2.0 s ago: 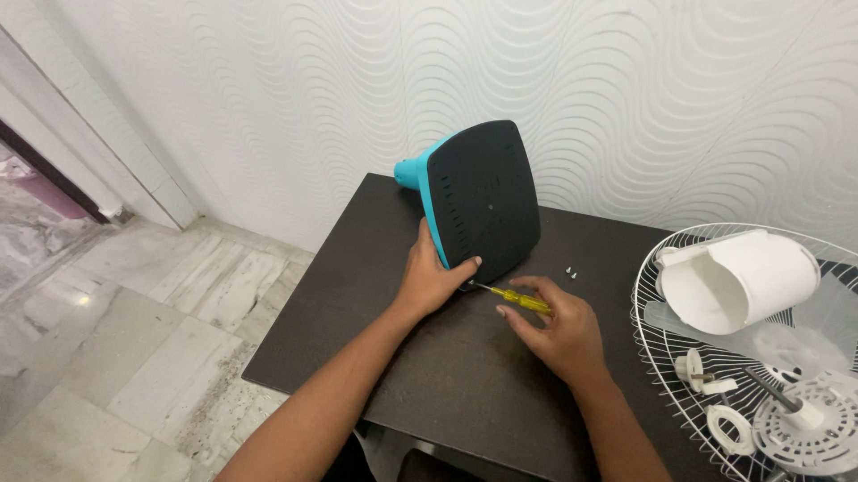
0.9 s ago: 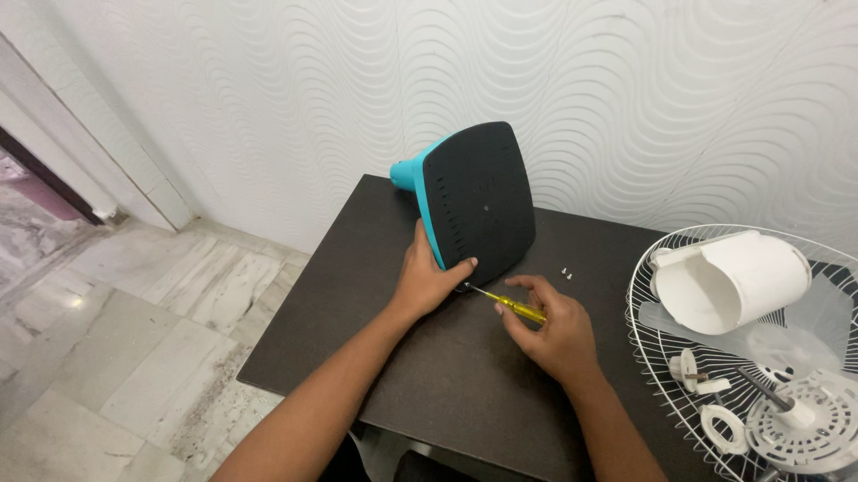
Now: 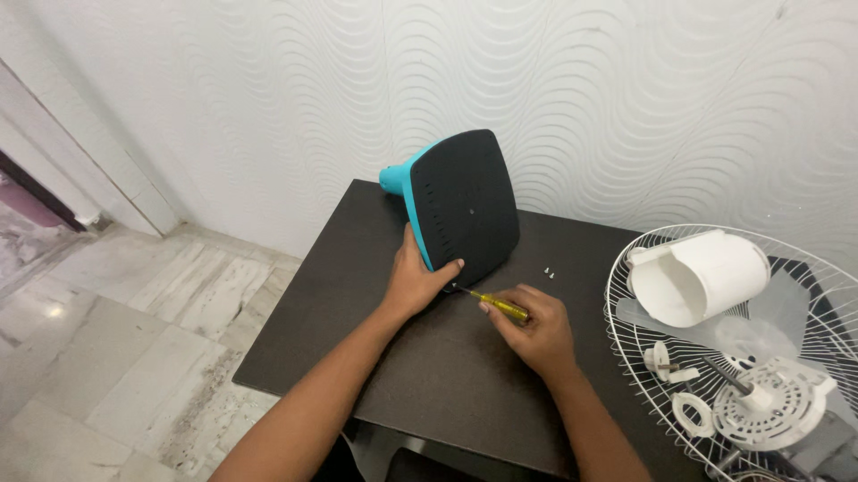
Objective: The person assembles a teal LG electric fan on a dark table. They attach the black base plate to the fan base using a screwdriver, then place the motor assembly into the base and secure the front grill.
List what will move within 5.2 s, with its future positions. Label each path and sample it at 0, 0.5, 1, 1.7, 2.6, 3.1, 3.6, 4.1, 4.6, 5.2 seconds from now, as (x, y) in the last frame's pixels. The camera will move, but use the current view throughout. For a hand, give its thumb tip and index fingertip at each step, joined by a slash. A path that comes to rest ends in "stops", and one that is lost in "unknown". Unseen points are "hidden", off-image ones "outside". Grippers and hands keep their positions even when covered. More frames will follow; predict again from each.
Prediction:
right hand: (486, 307)/(490, 295) (503, 295)/(520, 294) (497, 308)/(507, 298) (487, 311)/(498, 301) (480, 312)/(493, 302) (482, 311)/(492, 300) (478, 311)/(490, 307) (477, 314)/(489, 307) (491, 309)/(490, 295) (491, 310)/(491, 300)

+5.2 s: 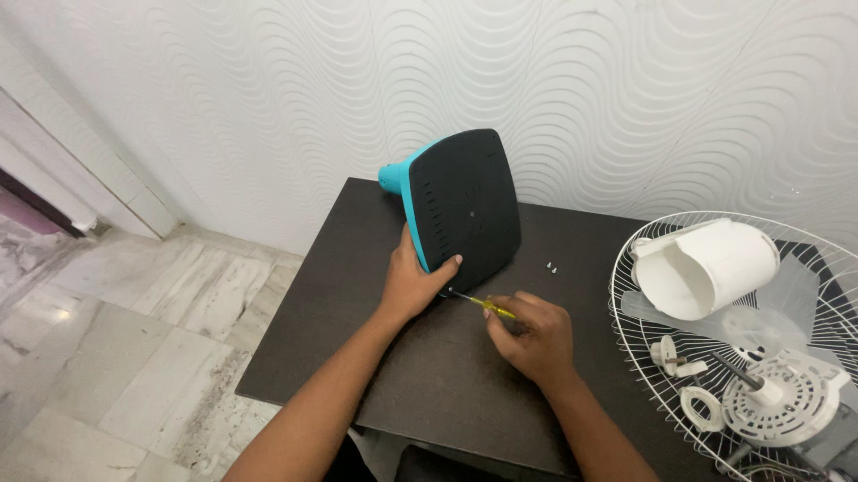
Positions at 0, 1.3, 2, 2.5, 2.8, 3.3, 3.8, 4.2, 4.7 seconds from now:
yellow screwdriver: (485, 304) (484, 304) (486, 305) (485, 309) (478, 301) (463, 296) (459, 299) stops
right hand: (489, 312)/(489, 302) (488, 311)/(488, 303) (486, 313)/(488, 303) (479, 312)/(484, 304) (466, 307)/(478, 297) (455, 303)/(480, 310) (458, 309)/(474, 310) (456, 308)/(469, 310) (455, 308)/(463, 306)

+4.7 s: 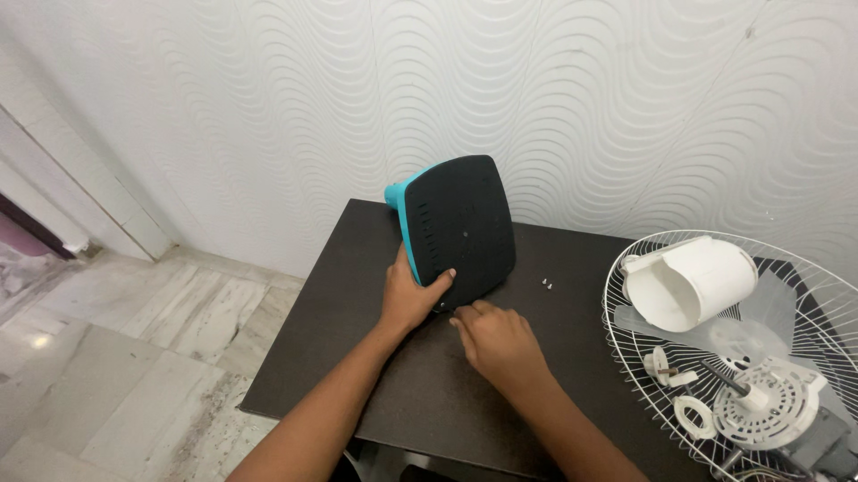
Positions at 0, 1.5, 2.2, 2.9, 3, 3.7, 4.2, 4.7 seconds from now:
teal fan base with black plate: (456, 230) (462, 239) (458, 236) (487, 241) (490, 243) (470, 221) (467, 228) (478, 235)
yellow screwdriver: (452, 313) (503, 352) stops
small silver screw: (442, 305) (429, 308) (413, 298) (407, 276) (406, 273) (400, 253) (409, 262) (428, 268)
small silver screw: (550, 287) (550, 287) (546, 288) (539, 288) (538, 288) (531, 288) (501, 302) (489, 310)
left hand: (452, 272)/(427, 238) (426, 254)/(430, 242) (423, 255)/(403, 227) (438, 286)/(440, 228) (441, 288)/(443, 234) (452, 278)/(422, 251) (456, 287)/(440, 256) (470, 298)/(451, 245)
right hand: (455, 322)/(462, 320) (488, 346)/(507, 329) (541, 291)/(550, 288) (518, 302)/(521, 300) (521, 301)/(524, 305) (531, 292)/(533, 289) (503, 310)/(499, 297) (495, 317)/(489, 310)

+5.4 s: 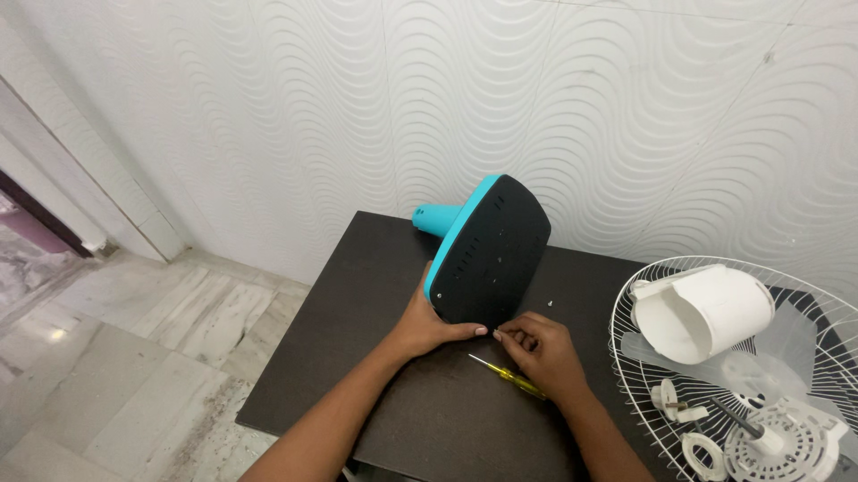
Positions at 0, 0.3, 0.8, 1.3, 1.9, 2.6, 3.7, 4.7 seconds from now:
teal fan base with black plate: (485, 254) (485, 254) (466, 238) stops
yellow screwdriver: (507, 375) (507, 375) (514, 356) (525, 323) (523, 325) (521, 328) (514, 326) (513, 328)
small silver screw: (438, 295) (440, 295) (429, 283) (432, 282) (430, 282) stops
small silver screw: (493, 331) (496, 329) (484, 310) stops
left hand: (484, 332)/(459, 257) (484, 331)/(459, 259) (471, 303)/(443, 255) (469, 302)/(443, 255) (470, 304)/(446, 255) (468, 302)/(444, 254) (464, 301)/(440, 250) (462, 302)/(436, 252)
right hand: (498, 338)/(499, 333) (495, 341)/(501, 329) (509, 363)/(508, 356) (519, 330)/(516, 316) (516, 330)/(513, 316) (514, 333)/(518, 321) (513, 336)/(522, 322) (507, 331)/(519, 326)

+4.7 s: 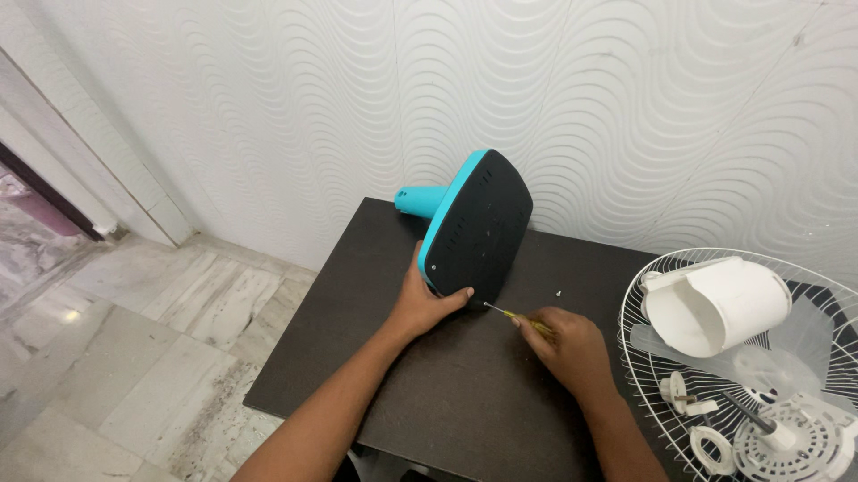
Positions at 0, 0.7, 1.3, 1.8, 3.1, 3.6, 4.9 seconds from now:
teal fan base with black plate: (475, 229) (474, 235) (482, 242) (485, 249) (488, 256) (481, 268) (462, 272)
yellow screwdriver: (520, 320) (512, 321) (508, 333) (497, 337) (506, 349) (530, 352) (537, 358)
small silver screw: (433, 266) (434, 262) (445, 260) (451, 265) (451, 263) (442, 266) (407, 263)
small silver screw: (485, 303) (478, 310) (476, 320) (475, 326) (470, 332) (454, 343) hidden
left hand: (469, 292)/(443, 241) (467, 289)/(446, 243) (469, 291)/(452, 251) (472, 293)/(454, 258) (471, 292)/(457, 265) (465, 297)/(448, 259) (429, 345)/(392, 285)
right hand: (514, 323)/(526, 318) (508, 330)/(522, 325) (497, 340)/(511, 328) (497, 349)/(501, 333) (490, 347)/(488, 346) (521, 350)/(529, 341) (546, 295)/(556, 288)

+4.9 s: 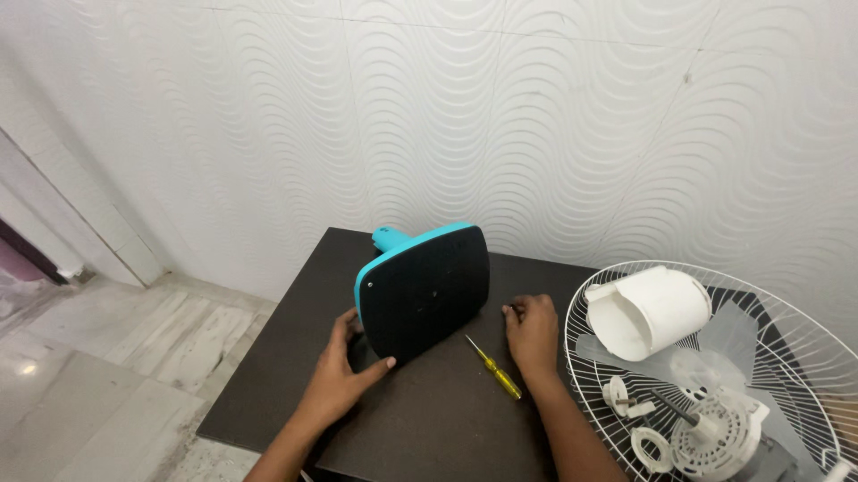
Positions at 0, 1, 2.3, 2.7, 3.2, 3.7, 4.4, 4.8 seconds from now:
teal fan base with black plate: (424, 291) (461, 259) (441, 223) (455, 230) (459, 228) (469, 232) stops
small silver screw: (370, 284) (504, 196) (421, 155) (446, 162) (457, 161) (475, 165) stops
small silver screw: hidden (429, 226) (372, 232) (387, 239) (394, 237) (407, 236) stops
small silver screw: (509, 307) hidden (477, 300) (474, 303) (475, 305) (474, 311) stops
left hand: (393, 363)/(357, 306) (451, 266)/(437, 236) (453, 267)/(431, 256) (467, 282)/(446, 260) (471, 285)/(451, 257) (474, 292)/(461, 263) stops
right hand: (506, 309)/(515, 302) (490, 310)/(498, 307) (482, 313)/(482, 305) (481, 313)/(482, 307) (482, 311)/(481, 303) (479, 316)/(478, 305) (477, 318)/(485, 309) (476, 317)/(484, 312)

